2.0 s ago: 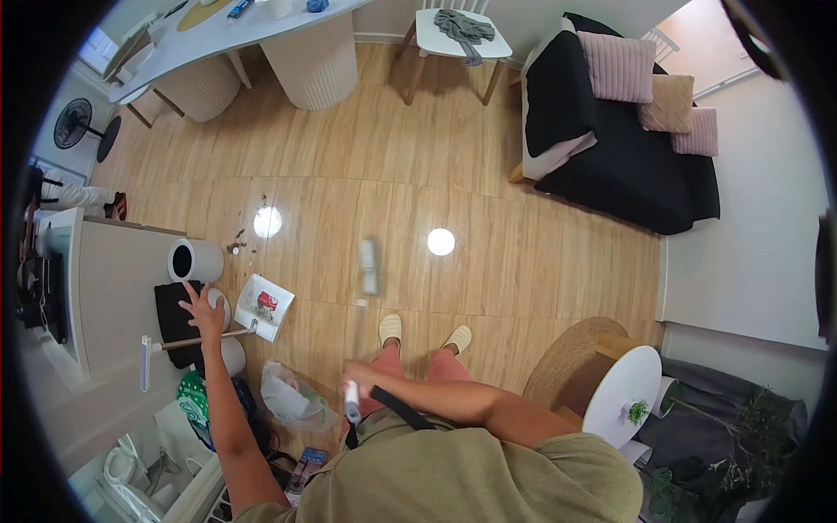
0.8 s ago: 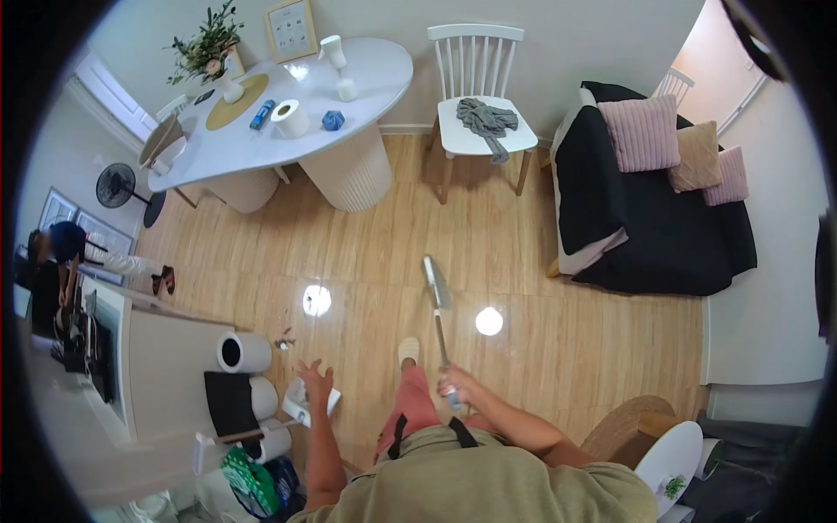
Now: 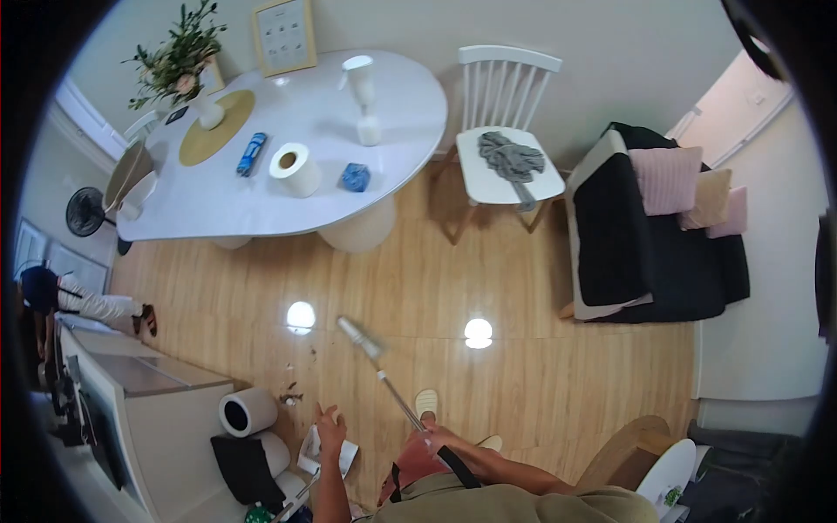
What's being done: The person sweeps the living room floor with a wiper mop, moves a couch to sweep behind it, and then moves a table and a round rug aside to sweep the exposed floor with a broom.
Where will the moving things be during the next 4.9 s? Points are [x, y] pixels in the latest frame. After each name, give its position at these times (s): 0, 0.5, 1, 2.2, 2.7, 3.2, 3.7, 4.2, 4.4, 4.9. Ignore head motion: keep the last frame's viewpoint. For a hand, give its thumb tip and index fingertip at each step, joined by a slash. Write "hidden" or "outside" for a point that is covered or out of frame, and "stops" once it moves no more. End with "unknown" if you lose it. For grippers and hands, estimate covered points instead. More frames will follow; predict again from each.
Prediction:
white broom with metal handle: [382, 375] [550, 302] [426, 379] [645, 499] outside outside outside outside [653, 515] [682, 468]
round white coffee table with small plant: [667, 481] [667, 481] [667, 481] [667, 481] [667, 481] [668, 483] [656, 480] [668, 464] [676, 443] [690, 398]
left hand: [341, 414]/[334, 403] [365, 382]/[360, 370] [401, 376]/[398, 365] [685, 389]/[687, 383] [709, 417]/[710, 415] [696, 443]/[695, 441] [691, 439]/[685, 437] [697, 413]/[694, 415] [697, 384]/[695, 386] [701, 339]/[700, 339]
right hand: [431, 414]/[434, 406] [547, 345]/[546, 343] [453, 429]/[456, 422] outside outside outside outside [637, 520]/[634, 518] [656, 501]/[654, 500] [684, 453]/[681, 454]

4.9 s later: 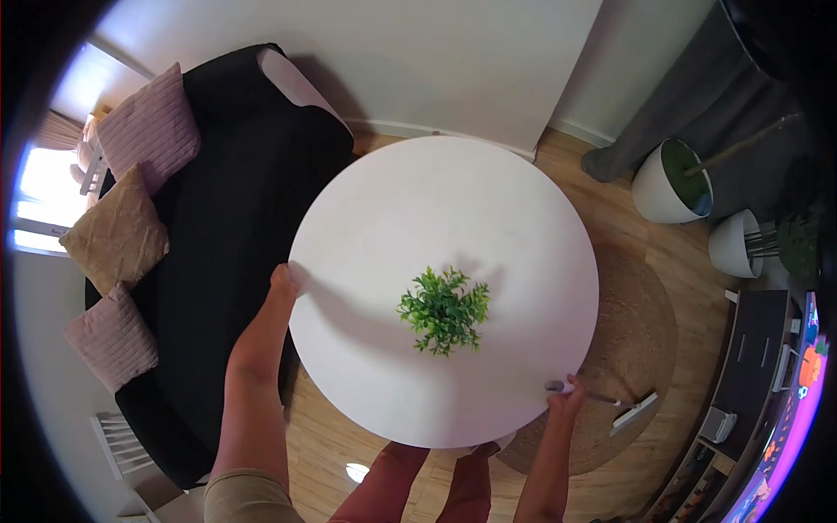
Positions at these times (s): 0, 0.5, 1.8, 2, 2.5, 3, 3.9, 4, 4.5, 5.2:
white broom with metal handle: [602, 399] [562, 347] [564, 416] [568, 406] [593, 431] [587, 508] outside outside outside outside
round white coffee table with small plant: [443, 288] [401, 262] [372, 311] stops
round woven jute rug: [621, 353] [621, 353] [566, 355] [564, 353] [576, 371] [545, 432] outside outside outside outside
left hand: [287, 259]/[292, 256] [263, 249]/[271, 245] [452, 412]/[456, 398] [434, 390]/[440, 379] [417, 392]/[419, 383] outside unknown
right hand: [572, 372]/[572, 368] [532, 330]/[530, 326] [488, 444]/[482, 447] [497, 430]/[490, 431] [533, 478]/[532, 480] outside outside outside outside outside

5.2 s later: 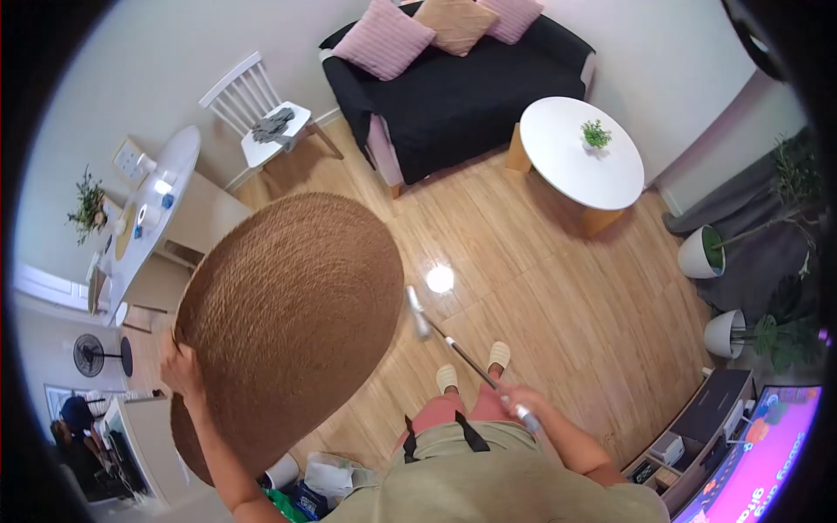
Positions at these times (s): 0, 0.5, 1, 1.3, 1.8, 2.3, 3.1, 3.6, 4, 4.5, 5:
white broom with metal handle: [450, 343] [495, 302] [440, 245] [439, 290] [442, 326] [387, 283] [541, 274] [571, 280] [554, 327] [586, 378] [569, 356]
round woven jute rug: [285, 324] [287, 293] [309, 235] [299, 255] [273, 274] [293, 280] [355, 188] [397, 133] [393, 138] [426, 115] [418, 112]
left hand: [178, 341]/[175, 329] [176, 291]/[174, 285] [199, 172]/[192, 180] [166, 168]/[167, 179] [156, 169]/[157, 185] [168, 171]/[171, 187] [246, 74]/[240, 84] outside [250, 9]/outside [219, 6]/outside [330, 17]/[329, 15]
right hand: [503, 388]/[496, 383] [565, 414]/[551, 406] [510, 305]/[519, 324] [590, 358]/[598, 364] [545, 375]/[555, 377] [534, 350]/[537, 354] [594, 341]/[606, 347] [577, 378]/[581, 392] [550, 409]/[552, 421] [559, 463]/[563, 476] [538, 458]/[543, 471]

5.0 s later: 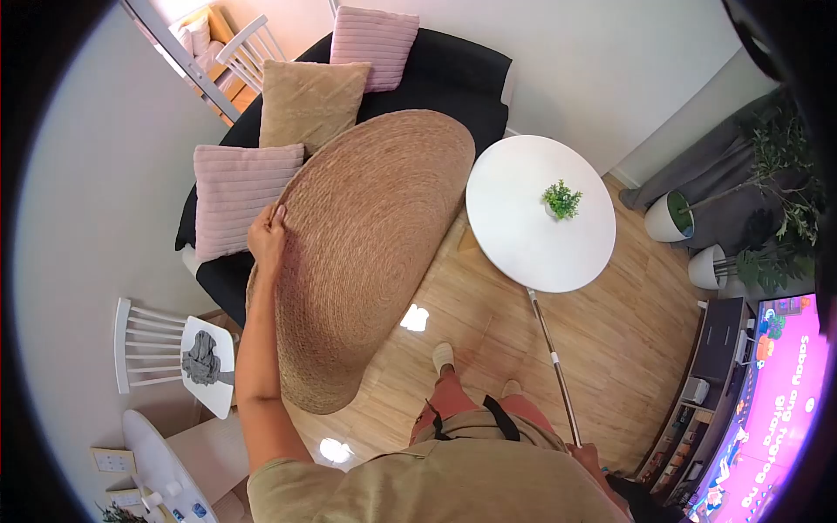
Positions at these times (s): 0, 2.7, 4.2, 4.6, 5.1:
white broom with metal handle: [555, 358] hidden [713, 173] [720, 182] [745, 245]
round woven jute rug: [360, 248] hidden [616, 48] [494, 106] [494, 106]

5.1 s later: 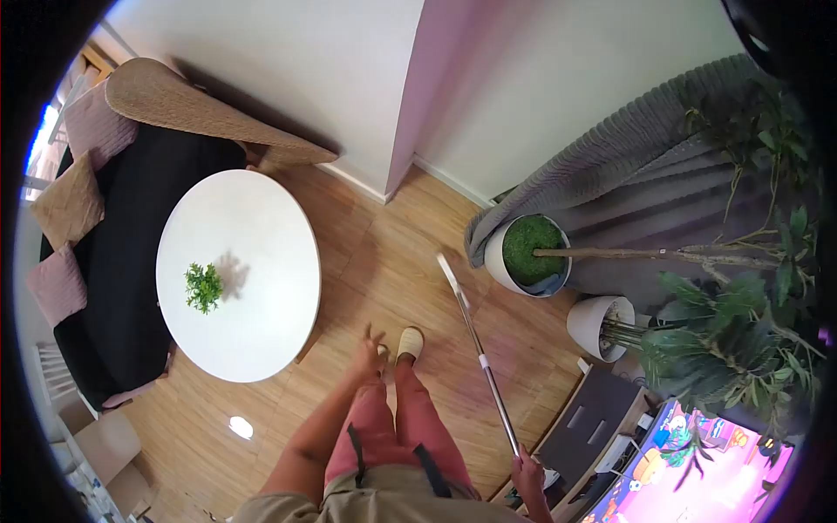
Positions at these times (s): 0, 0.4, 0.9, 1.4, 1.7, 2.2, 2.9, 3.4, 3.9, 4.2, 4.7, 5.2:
white broom with metal handle: [483, 361] [434, 335] [444, 250] [455, 247] [463, 254] [457, 242] [458, 256] [432, 283] [418, 261] [451, 263] [494, 253] [496, 282]
gray ribbed curtain: [634, 183] [634, 183] [561, 202] [563, 193] [563, 194] [555, 201] [535, 196] [527, 193] [490, 181] stops
left hand: [385, 349]/[380, 327] [392, 321]/[387, 299] [502, 224]/[486, 206] [525, 224]/[528, 220] [530, 230]/[531, 227] [529, 235]/[526, 237] [518, 235]/[515, 235] [520, 241]/[516, 231] [483, 257]/[479, 242] [464, 252]/[461, 240] [463, 262]/[460, 251] [469, 251]/[461, 237]
right hand: [510, 452]/[513, 446] [442, 398]/[444, 391] [450, 303]/[455, 292] [456, 269]/[459, 262] [465, 268]/[469, 258] [471, 256]/[461, 258] [470, 266]/[468, 265] [460, 308]/[458, 304] [431, 287]/[428, 264] [477, 304]/[473, 281] [508, 269]/[502, 253] [502, 301]/[503, 287]

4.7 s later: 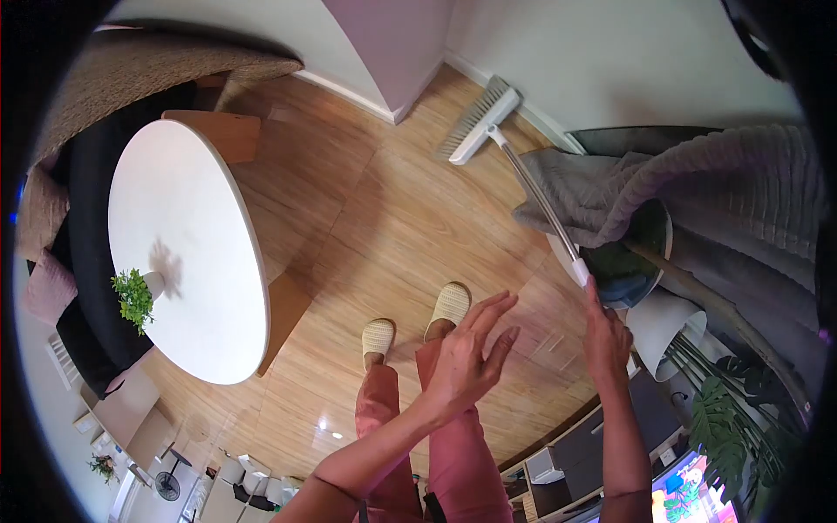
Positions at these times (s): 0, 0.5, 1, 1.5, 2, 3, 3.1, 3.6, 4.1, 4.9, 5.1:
white broom with metal handle: [577, 265] [565, 314] [529, 278] [543, 268] [526, 319] [597, 396] [600, 396] [554, 407] [590, 380] [611, 381] [576, 434]
gray ribbed curtain: [713, 196] [713, 196] [724, 199] [719, 187] [708, 191] [673, 305] [673, 305] [659, 258] [700, 216] [709, 279] [710, 289]
left hand: [515, 329]/[514, 298] [535, 289]/[522, 249] [651, 226]/[653, 206] [670, 232]/[667, 220] [674, 190]/[666, 176] [605, 327]/[597, 324] [606, 332]/[601, 327] [616, 266]/[612, 261] [689, 243]/[686, 242] [682, 300]/[682, 284] [653, 325]/[650, 320]
right hand: [595, 305]/[592, 270] [566, 354]/[575, 327] [532, 343]/[542, 319] [558, 311]/[563, 288] [527, 351]/[538, 327] [579, 426]/[585, 416] [579, 433]/[586, 423] [542, 469]/[543, 464] [577, 424]/[581, 414] [589, 418]/[599, 409] [566, 470]/[572, 459]

